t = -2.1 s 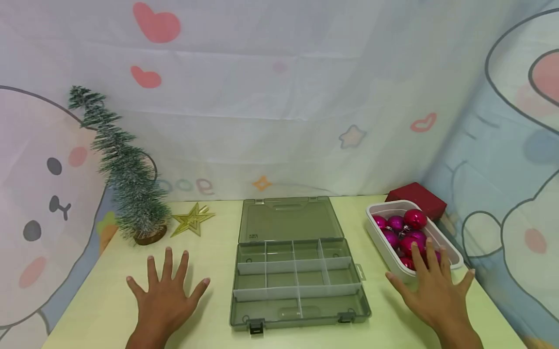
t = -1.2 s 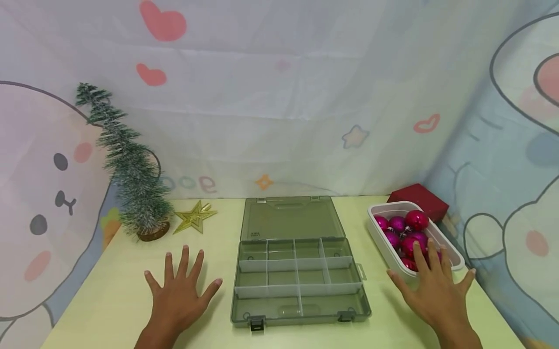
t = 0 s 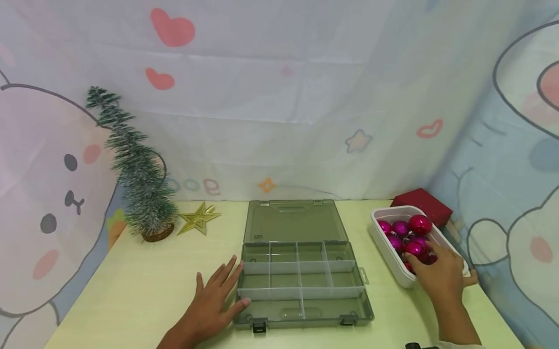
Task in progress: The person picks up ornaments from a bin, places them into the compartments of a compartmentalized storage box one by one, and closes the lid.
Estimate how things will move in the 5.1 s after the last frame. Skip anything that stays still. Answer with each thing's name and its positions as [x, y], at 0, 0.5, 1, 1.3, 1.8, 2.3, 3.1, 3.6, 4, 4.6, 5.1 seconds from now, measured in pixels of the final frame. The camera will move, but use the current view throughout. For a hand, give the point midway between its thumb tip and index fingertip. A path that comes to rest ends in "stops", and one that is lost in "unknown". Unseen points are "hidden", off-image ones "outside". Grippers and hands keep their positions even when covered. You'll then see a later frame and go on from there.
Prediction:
shiny pink ball ornament: [415, 249] [414, 249] [410, 235] [400, 229] [386, 230] [361, 225] [298, 230] [269, 234] [262, 241] [258, 250] [258, 254]
right hand: [404, 242] [407, 244] [404, 230] [393, 222] [372, 225] [353, 218] [292, 225] [269, 230] [262, 236] [257, 243] [258, 245]

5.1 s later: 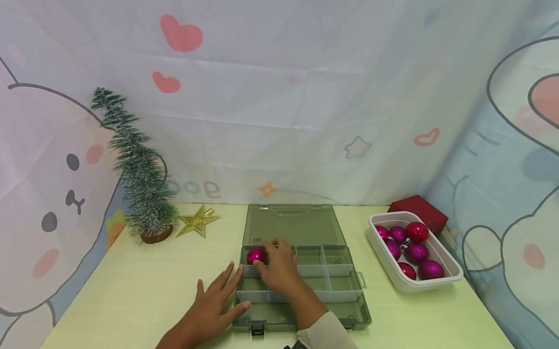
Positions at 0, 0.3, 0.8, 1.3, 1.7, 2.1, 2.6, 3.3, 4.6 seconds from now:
right hand: [257, 248] [258, 247] [279, 238] [319, 227] [350, 221] [383, 220] [403, 218] [405, 224] [396, 220]

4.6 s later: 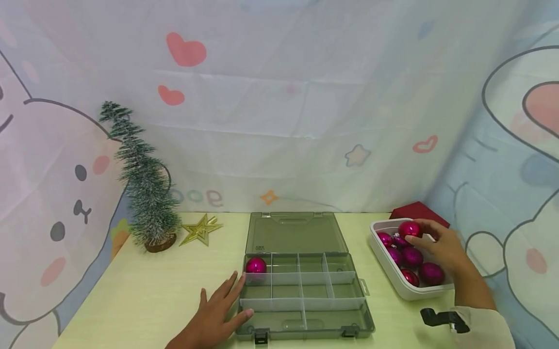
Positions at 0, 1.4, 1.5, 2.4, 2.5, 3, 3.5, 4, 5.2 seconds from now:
shiny red ball ornament: [410, 231] [321, 238] [316, 238] [294, 252] [294, 250] [290, 255] [288, 261] [287, 264] [285, 266]
right hand: [397, 225] [317, 232] [312, 232] [292, 245] [291, 245] [289, 250] [286, 257] [285, 257] [315, 239]

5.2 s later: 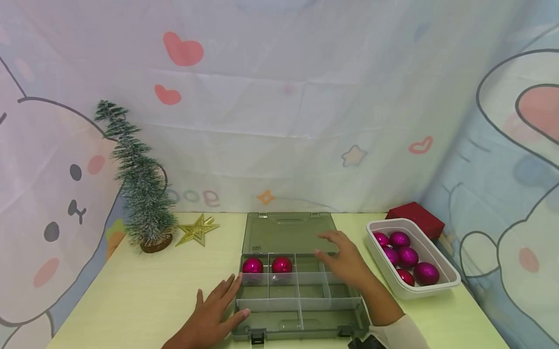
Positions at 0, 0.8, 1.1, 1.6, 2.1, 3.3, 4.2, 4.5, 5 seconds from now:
shiny red ball ornament: [406, 278] [406, 278] [406, 278] [406, 278] [406, 278] [406, 274] [401, 243] [392, 236] [377, 239]
right hand: [312, 239] [361, 230] [379, 238] [391, 248] [394, 260] [393, 270] [395, 237] [388, 226] [368, 235]

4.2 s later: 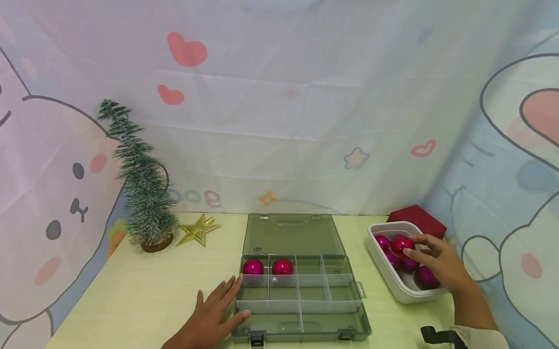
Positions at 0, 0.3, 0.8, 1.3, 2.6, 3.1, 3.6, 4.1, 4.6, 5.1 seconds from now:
shiny red ball ornament: [402, 246] [393, 239] [378, 241] [362, 243] [317, 253] [312, 259] [309, 264] [311, 266] stops
right hand: [397, 240] [389, 229] [369, 238] [352, 240] [315, 245] [309, 251] [307, 256] [308, 256] [308, 254] [323, 245]

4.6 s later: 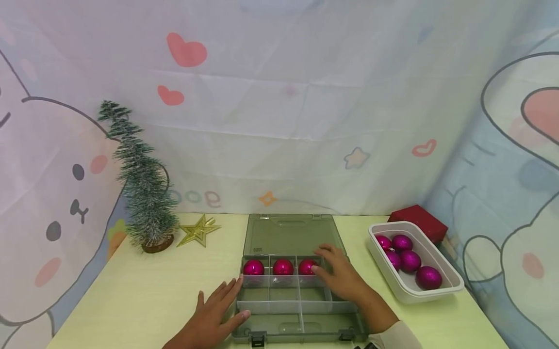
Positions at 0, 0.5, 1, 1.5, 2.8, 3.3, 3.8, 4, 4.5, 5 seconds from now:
shiny pink ball ornament: [383, 242] [383, 242] [383, 242] [383, 242] [382, 241] [382, 241] [384, 237] [387, 236] [393, 230] [390, 232]
right hand: [308, 254] [324, 246] [351, 230] [369, 223] [376, 236] [376, 239] [377, 233] [381, 228] [386, 222] [382, 224]

